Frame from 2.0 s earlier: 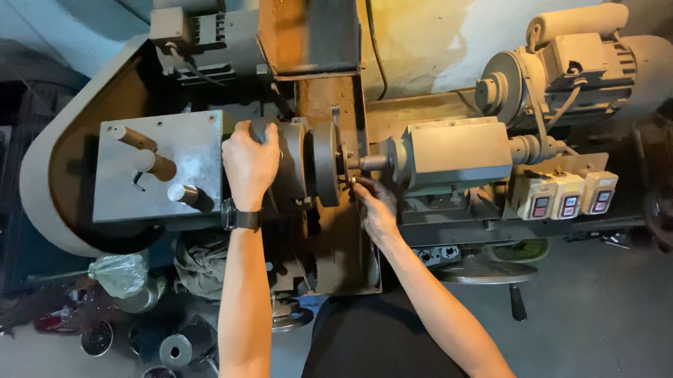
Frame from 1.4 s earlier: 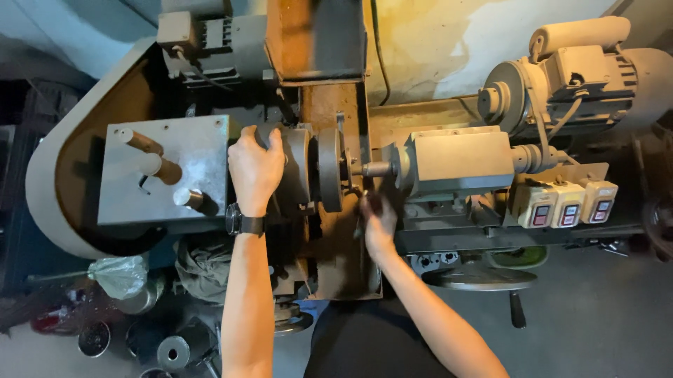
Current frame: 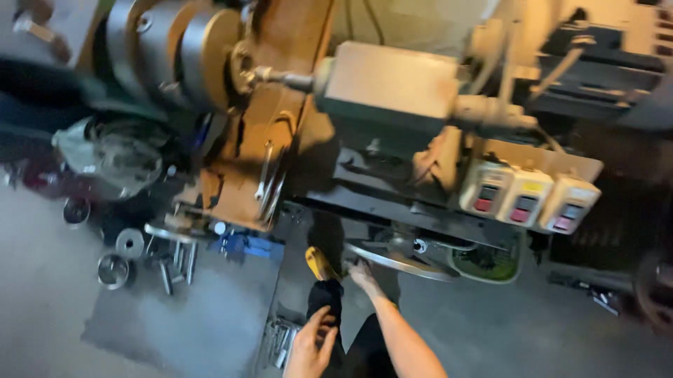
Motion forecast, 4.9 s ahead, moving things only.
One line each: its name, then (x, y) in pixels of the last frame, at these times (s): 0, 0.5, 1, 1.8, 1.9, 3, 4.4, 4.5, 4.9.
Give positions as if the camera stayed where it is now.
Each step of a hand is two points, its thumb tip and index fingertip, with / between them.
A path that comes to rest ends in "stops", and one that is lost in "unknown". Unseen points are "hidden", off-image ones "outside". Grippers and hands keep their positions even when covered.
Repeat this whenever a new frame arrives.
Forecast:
steel T-handle socket wrench: hidden hidden hidden hidden hidden (175, 309) (144, 169) (130, 170) (120, 170)
round steel chuck with fixture plate: (170, 53) (170, 53) (170, 53) (170, 53) (170, 53) (170, 53) (135, 98) (132, 100) (120, 93)
left hand: (335, 326)/(329, 302) (364, 247)/(358, 240) (362, 187)/(355, 170) (364, 184)/(358, 170) (362, 181)/(356, 167) (212, 322)/(214, 307) outside outside outside
right hand: (374, 248)/(366, 245) (396, 245)/(390, 245) (385, 136)/(387, 140) (346, 113)/(352, 110) (349, 119)/(355, 114) (280, 287)/(273, 230) (187, 185)/(209, 172) (178, 185)/(202, 173) (172, 179)/(193, 167)

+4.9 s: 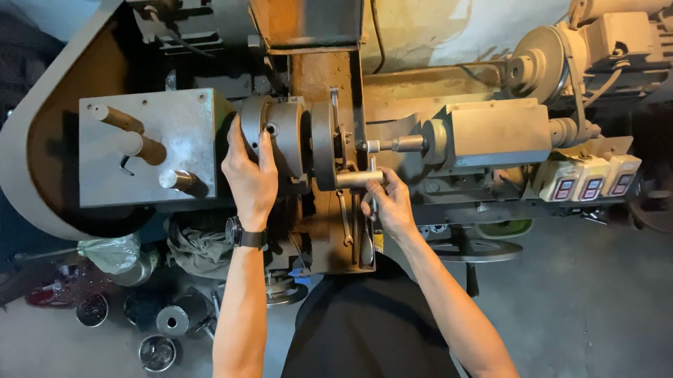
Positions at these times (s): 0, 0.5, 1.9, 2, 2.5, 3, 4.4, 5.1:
steel T-handle socket wrench: (361, 180) (361, 177) (389, 169) stops
black hex key: (123, 165) (123, 165) (130, 157) (133, 149) (147, 143) (99, 134) (358, 234) (363, 213)
round steel chuck with fixture plate: (286, 142) (287, 141) (315, 135) stops
left hand: (263, 133)/(240, 113) (263, 132)/(238, 111) (128, 157)/(124, 157) (129, 143)/(123, 144) (150, 145)/(142, 142) (120, 156)/(118, 147) (354, 229)/(356, 226) (357, 196)/(363, 194)
right hand: (369, 180)/(367, 171) (368, 178)/(367, 169) (327, 266)/(323, 259) (319, 269)/(314, 262) (330, 261)/(326, 254) (332, 263)/(327, 255) (361, 239)/(359, 231) (366, 219)/(366, 215)

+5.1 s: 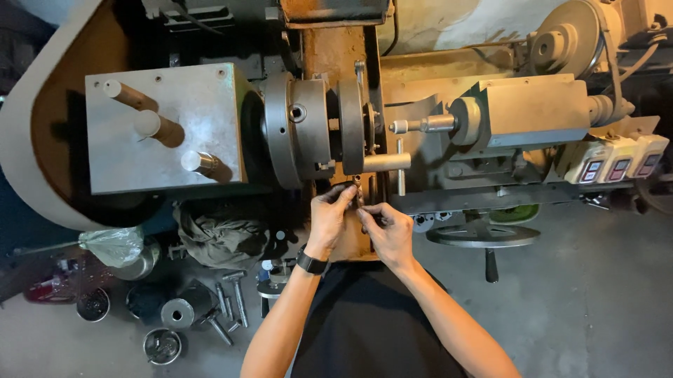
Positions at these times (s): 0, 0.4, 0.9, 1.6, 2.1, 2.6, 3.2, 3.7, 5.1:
left hand: (352, 190)/(358, 187) (347, 189)/(353, 188) (351, 187)/(354, 186) (349, 186)/(356, 184) (350, 185)/(355, 184) (352, 181)/(357, 178) (347, 196)/(356, 188) (351, 200)/(360, 198) (315, 309)/(312, 311)
right hand: (361, 212)/(361, 209) (355, 214)/(361, 212) (361, 204)/(353, 218) (353, 212)/(351, 212) (353, 210)/(347, 212) (360, 218)/(360, 205) (351, 209)/(354, 219) (349, 221)/(346, 221) (348, 273)/(343, 268)

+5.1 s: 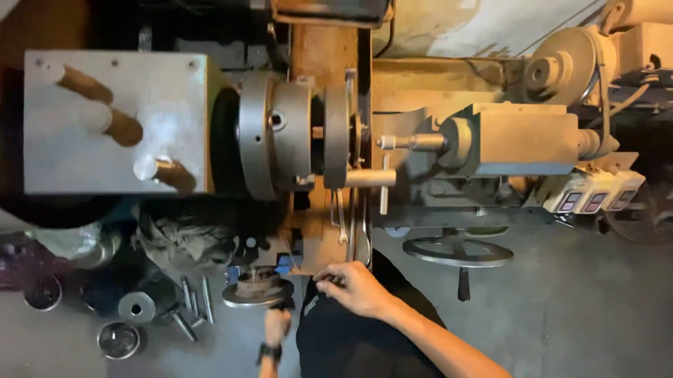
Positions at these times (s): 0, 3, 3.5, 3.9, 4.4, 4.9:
small metal handwheel: (258, 293) hidden hidden hidden (263, 281) (273, 288)

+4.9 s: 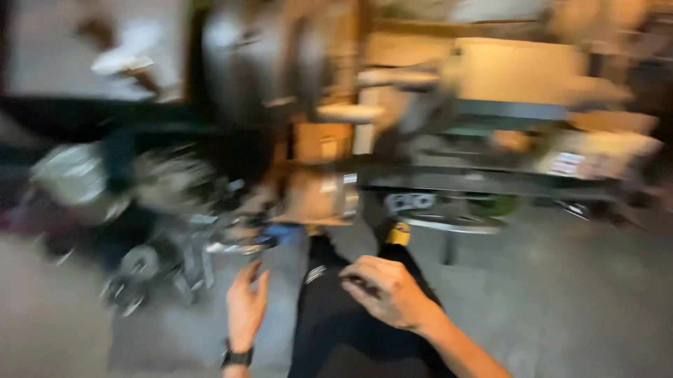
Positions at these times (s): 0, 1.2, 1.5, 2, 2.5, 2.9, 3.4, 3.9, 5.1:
small metal handwheel: (242, 245) (242, 245) (242, 245) (242, 245) (242, 245) (238, 223) (235, 212) (239, 214) (244, 219)
left hand: (268, 271)/(261, 261) (471, 234)/(469, 222) (470, 236)/(467, 223) (459, 239)/(456, 227) (281, 240)/(281, 235) (225, 222)/(210, 236) (234, 209)/(200, 217) (230, 212)/(203, 217) (216, 216)/(202, 219)
right hand: (348, 285)/(348, 273) (574, 151)/(581, 149) (577, 153)/(585, 149) (584, 155)/(592, 151) (449, 201)/(446, 196) (349, 245)/(345, 232) (322, 234)/(310, 207) (328, 237)/(316, 202) (331, 245)/(317, 211)

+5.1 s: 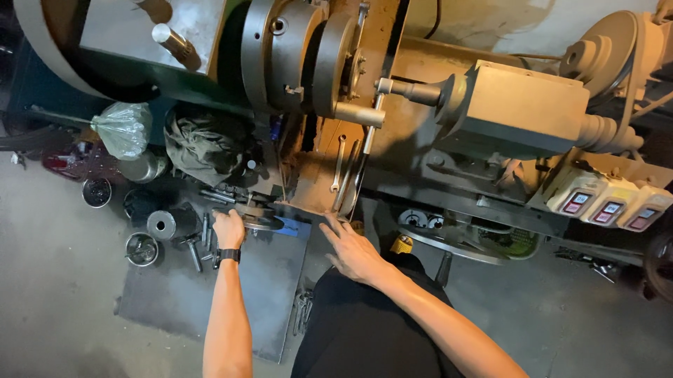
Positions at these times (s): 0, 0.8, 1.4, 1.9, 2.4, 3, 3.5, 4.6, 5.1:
left hand: (230, 211)/(216, 211) (229, 209)/(227, 215) (226, 209)/(229, 217) (225, 211)/(228, 221) (240, 216)/(204, 223) (243, 211)/(210, 218) (241, 212)/(213, 217) (233, 209)/(227, 214) (231, 209)/(228, 213)
right hand: (330, 260)/(323, 224) (331, 259)/(324, 224) (331, 259)/(324, 225) (331, 262)/(323, 226) (323, 262)/(314, 226) (320, 256)/(307, 226) (322, 258)/(309, 227) stops

